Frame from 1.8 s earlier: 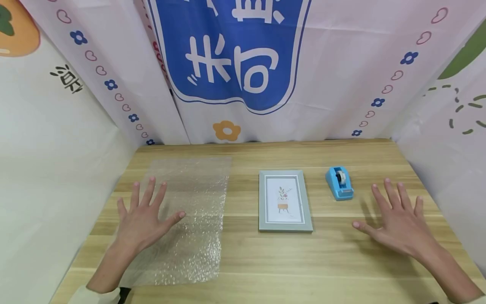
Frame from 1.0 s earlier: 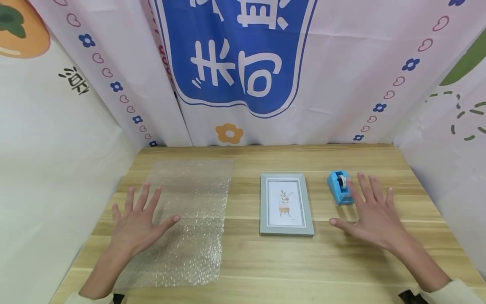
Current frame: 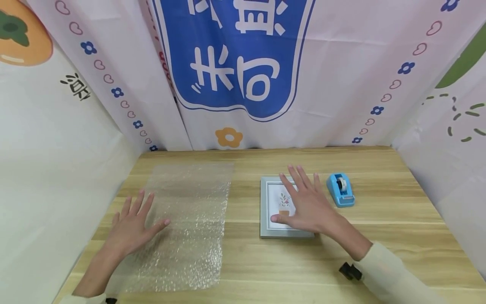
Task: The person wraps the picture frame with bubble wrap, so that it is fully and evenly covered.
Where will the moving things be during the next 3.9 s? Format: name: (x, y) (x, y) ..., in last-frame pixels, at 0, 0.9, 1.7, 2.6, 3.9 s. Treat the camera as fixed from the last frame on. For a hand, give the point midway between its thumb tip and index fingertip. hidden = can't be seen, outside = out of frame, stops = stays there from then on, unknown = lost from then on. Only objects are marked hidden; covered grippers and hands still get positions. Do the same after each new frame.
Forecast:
left hand: (154, 205) (147, 220) (142, 230) (143, 236) (146, 223)

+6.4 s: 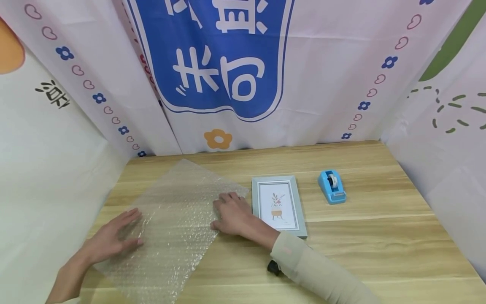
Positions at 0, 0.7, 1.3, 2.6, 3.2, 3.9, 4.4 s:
left hand: (137, 226) (178, 204) (220, 201) (248, 198) (246, 200) (247, 202) (248, 205)
right hand: (207, 213) (228, 201) (261, 194) (288, 189) (293, 193) (290, 200) (290, 201)

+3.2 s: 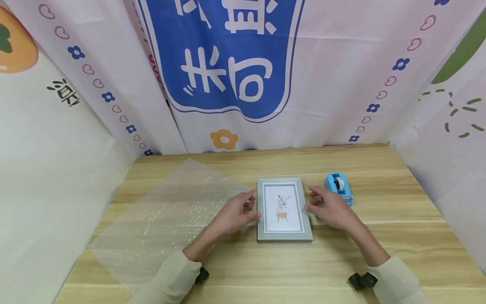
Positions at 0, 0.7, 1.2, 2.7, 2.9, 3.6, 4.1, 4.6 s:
gray-green picture frame: (283, 208) (283, 208) (283, 208) (276, 199) (272, 198) (252, 191) (239, 188) (228, 186)
left hand: (252, 201) (252, 203) (253, 206) (245, 195) (240, 194) (220, 188) (207, 185) (195, 184)
right hand: (299, 196) (296, 203) (296, 203) (291, 193) (288, 191) (271, 183) (258, 179) (247, 178)

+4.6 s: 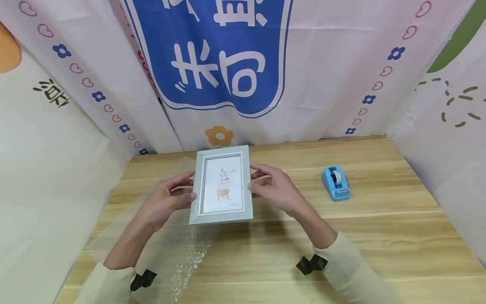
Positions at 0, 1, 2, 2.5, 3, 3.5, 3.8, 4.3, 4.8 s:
gray-green picture frame: (222, 184) (187, 196) (166, 205) (163, 204) (161, 203) (160, 202) (166, 202) (170, 204) (172, 208)
left hand: (190, 183) (156, 193) (136, 202) (135, 202) (134, 200) (134, 198) (141, 200) (145, 203) (146, 207)
right hand: (242, 175) (208, 188) (187, 197) (183, 197) (181, 196) (181, 195) (184, 196) (187, 198) (188, 202)

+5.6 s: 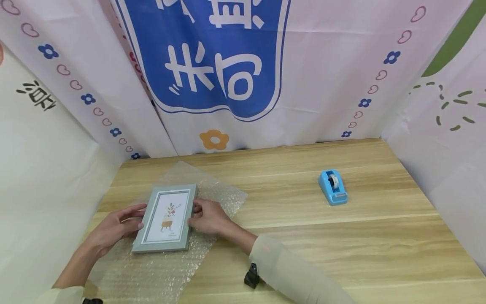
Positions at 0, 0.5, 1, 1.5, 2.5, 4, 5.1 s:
clear bubble wrap sheet: (166, 229) (166, 229) (166, 229) (166, 229) (184, 226) (238, 217) (242, 217)
gray-green picture frame: (168, 217) (167, 217) (167, 217) (167, 217) (185, 215) (240, 208) (244, 207)
left hand: (140, 215) (127, 212) (123, 215) (128, 223) (148, 220) (198, 214) (201, 215)
right hand: (185, 211) (192, 207) (204, 202) (207, 211) (224, 209) (277, 204) (281, 203)

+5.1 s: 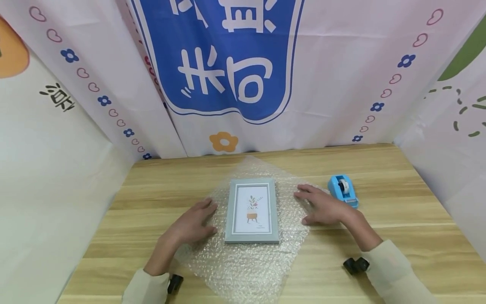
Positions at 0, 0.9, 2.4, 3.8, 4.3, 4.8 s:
left hand: (210, 216) (211, 217) (211, 216) (207, 256) (207, 251) (206, 241)
right hand: (290, 206) (292, 205) (292, 209) (285, 244) (284, 242) (282, 246)

